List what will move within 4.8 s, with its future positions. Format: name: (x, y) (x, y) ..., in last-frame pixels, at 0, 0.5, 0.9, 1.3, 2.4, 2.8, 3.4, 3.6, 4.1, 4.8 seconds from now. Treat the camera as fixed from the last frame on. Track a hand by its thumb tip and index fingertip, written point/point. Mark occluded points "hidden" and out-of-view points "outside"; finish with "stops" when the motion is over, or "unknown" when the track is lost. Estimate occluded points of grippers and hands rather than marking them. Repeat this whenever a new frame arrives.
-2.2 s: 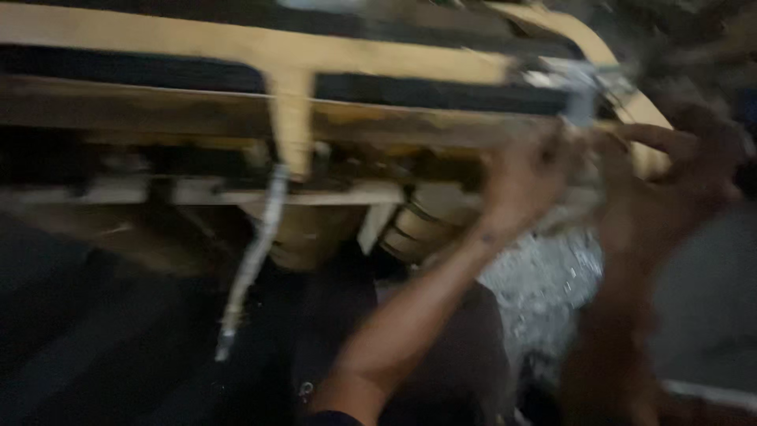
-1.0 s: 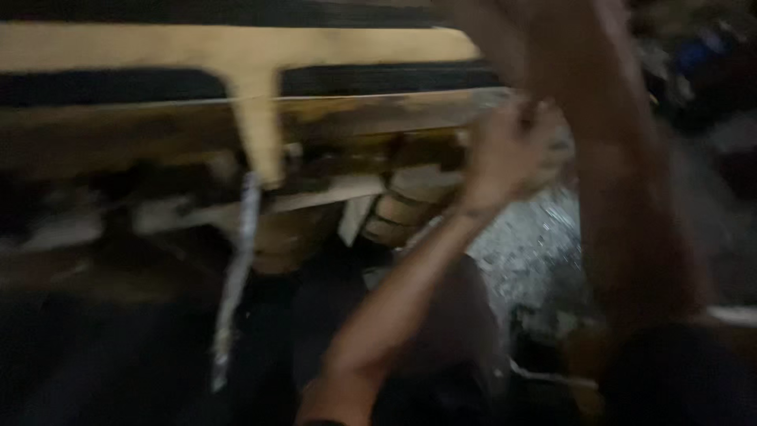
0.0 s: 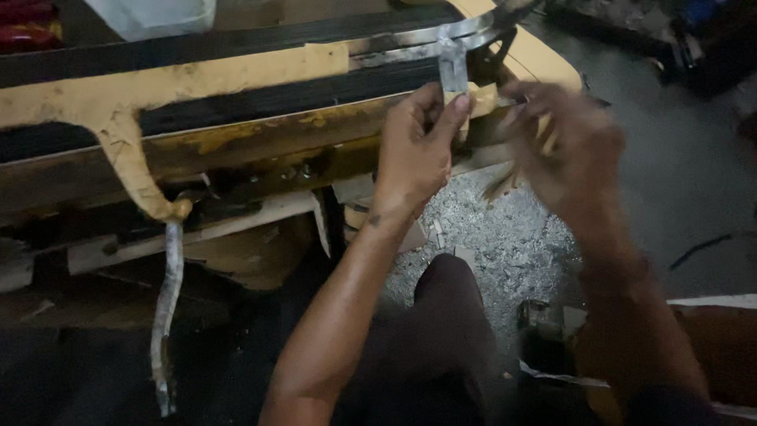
tan paper strip: (542, 59) (542, 59) (542, 59) hidden hidden (500, 40) outside (703, 50) hidden hidden
short tan paper tape: (475, 101) (457, 111) (451, 114) (459, 129) (442, 97) stops
left hand: (466, 97)/(473, 103) (489, 124)/(460, 102) (486, 108)/(472, 105) (467, 113)/(474, 99) (433, 136)/(441, 103) (442, 169)/(436, 135) (437, 306)/(426, 293) (684, 156)/(625, 172) outside unknown
right hand: (488, 126)/(499, 84) (483, 85)/(491, 94) (488, 71)/(489, 84) (472, 90)/(486, 97) (569, 32)/(570, 7) (535, 38)/(536, 30) outside outside outside (560, 224)/(594, 186)

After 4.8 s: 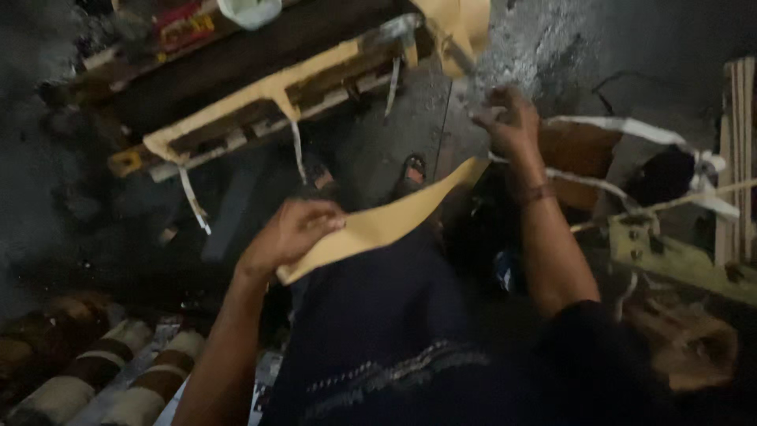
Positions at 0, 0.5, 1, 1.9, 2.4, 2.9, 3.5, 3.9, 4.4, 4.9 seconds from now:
tan paper strip: (378, 227) (388, 235) (386, 220) outside outside (291, 87) (337, 175) (338, 203) (365, 222) (377, 194)
long tan paper strip: (459, 26) (437, 0) outside outside outside outside outside outside (465, 20) outside
left hand: (346, 221)/(346, 220) (373, 234)/(372, 240) (369, 188)/(377, 189) outside outside (278, 43)/(287, 26) (309, 157)/(313, 139) (328, 180)/(324, 153) (351, 198)/(347, 169) (356, 184)/(347, 159)
right hand: (465, 114)/(487, 91) (450, 50)/(455, 40) outside outside outside outside/(467, 3) outside (470, 30)/(490, 24) (461, 70)/(501, 33) (486, 113)/(497, 103)

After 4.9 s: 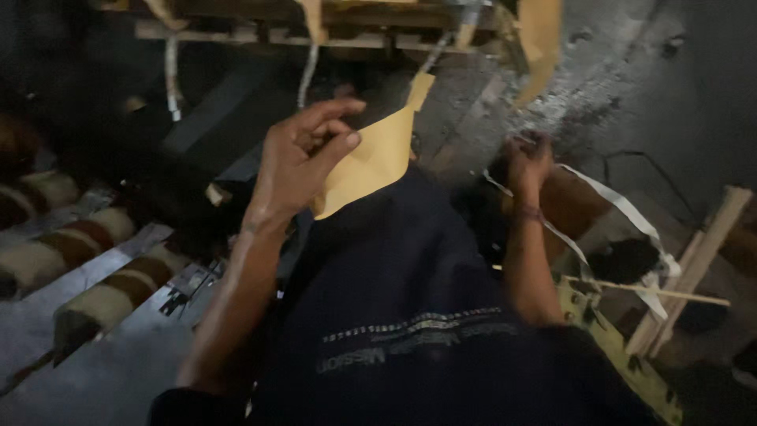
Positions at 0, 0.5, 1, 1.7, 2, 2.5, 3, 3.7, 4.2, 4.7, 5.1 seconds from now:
tan paper strip: (373, 160) (421, 140) (410, 90) (412, 55) (413, 122) (384, 46) (336, 31) (382, 55) (431, 10) (525, 40) (518, 86)
left hand: (356, 139)/(357, 107) (386, 185)/(386, 141) (376, 150)/(375, 104) (337, 101)/(345, 83) (318, 74)/(333, 59) (333, 70)/(355, 50) (318, 27)/(321, 3) (347, 65)/(353, 75) (374, 92)/(365, 59) (412, 92)/(411, 5) (411, 92)/(426, 20)
right hand: (512, 131)/(526, 126) (435, 151)/(434, 135) (357, 202)/(355, 179) outside (578, 105)/(601, 78) (410, 39)/(407, 13) (376, 62)/(381, 52) (381, 22)/(395, 11) outside outside outside

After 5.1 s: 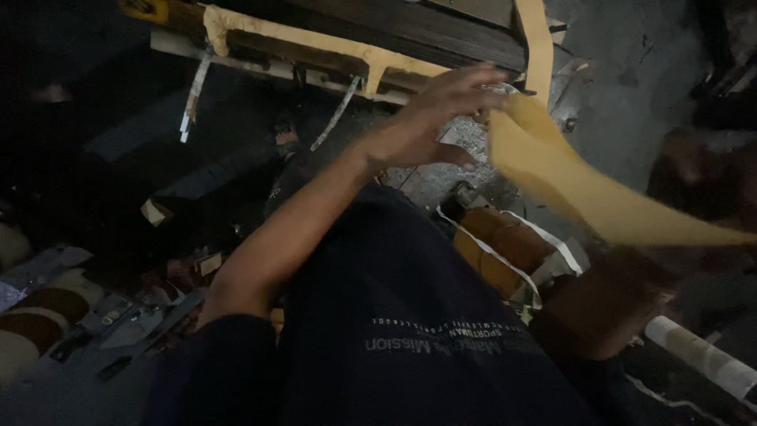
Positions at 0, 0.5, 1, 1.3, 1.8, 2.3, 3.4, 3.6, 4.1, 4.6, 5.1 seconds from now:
tan paper strip: (580, 189) (572, 246) (533, 94) (403, 97) (273, 110) (286, 111) (427, 237) (428, 217) (471, 202) (531, 232) (506, 263)
left hand: (472, 167)/(500, 122) (483, 191)/(505, 166) (406, 143)/(413, 139) (357, 135)/(362, 132) (287, 85)/(299, 101) (303, 82)/(294, 106) unknown
right hand: (743, 178)/(745, 139) outside (672, 115)/(678, 81) (371, 135)/(384, 103) (301, 102)/(315, 104) (305, 91)/(314, 91) (443, 219)/(468, 219) (450, 195)/(463, 197) (501, 204)/(498, 209) (550, 212)/(575, 211) (591, 214)/(617, 214)

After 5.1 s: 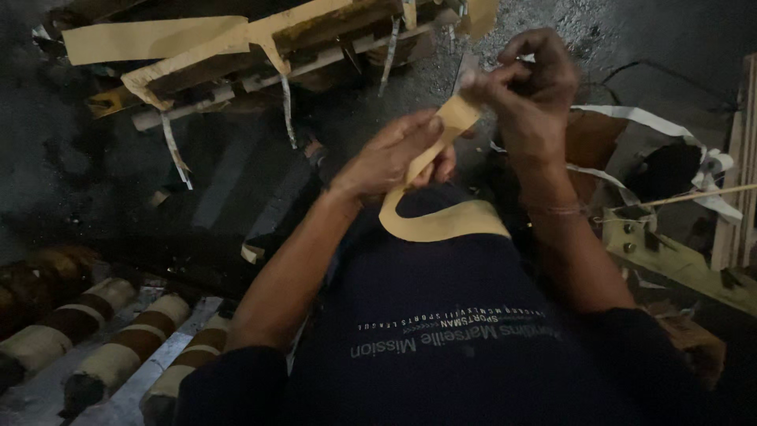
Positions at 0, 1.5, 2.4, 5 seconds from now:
tan paper strip: (414, 172) (488, 121) (320, 123) (274, 152)
left hand: (436, 121)/(461, 139) (470, 123)/(471, 156) (331, 153)/(327, 111) (248, 123)/(271, 120)
right hand: (479, 67)/(508, 49) (603, 26)/(606, 29) (281, 113)/(283, 65) outside

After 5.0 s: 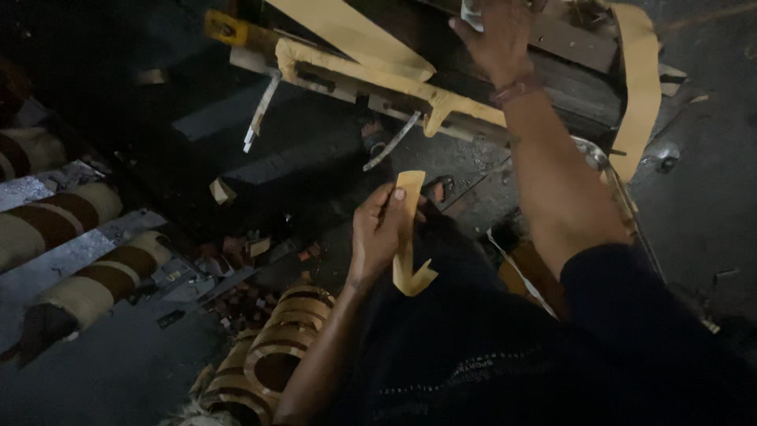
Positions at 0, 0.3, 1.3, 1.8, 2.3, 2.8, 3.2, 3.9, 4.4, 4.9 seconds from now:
tan paper strip: (406, 231) (416, 210) (560, 258) (639, 228) (636, 247) (546, 203) (499, 137) (583, 183) (542, 183) (554, 131)
left hand: (401, 193)/(417, 196) (419, 160)/(434, 160) (542, 171)/(543, 156) (564, 160)/(563, 153) (572, 166)/(561, 160) (572, 184)/(562, 165) (549, 160)/(542, 154) (565, 167)/(565, 155) (556, 155)/(553, 156) (566, 156)/(577, 165)
right hand: (439, 27)/(465, 5) (466, 105)/(496, 52) (577, 185)/(598, 194) (562, 165)/(561, 158) (577, 180)/(583, 182) (554, 202)/(556, 191) (565, 154)/(597, 158) (588, 187)/(599, 186) (578, 161)/(580, 159) (579, 167)/(597, 148)

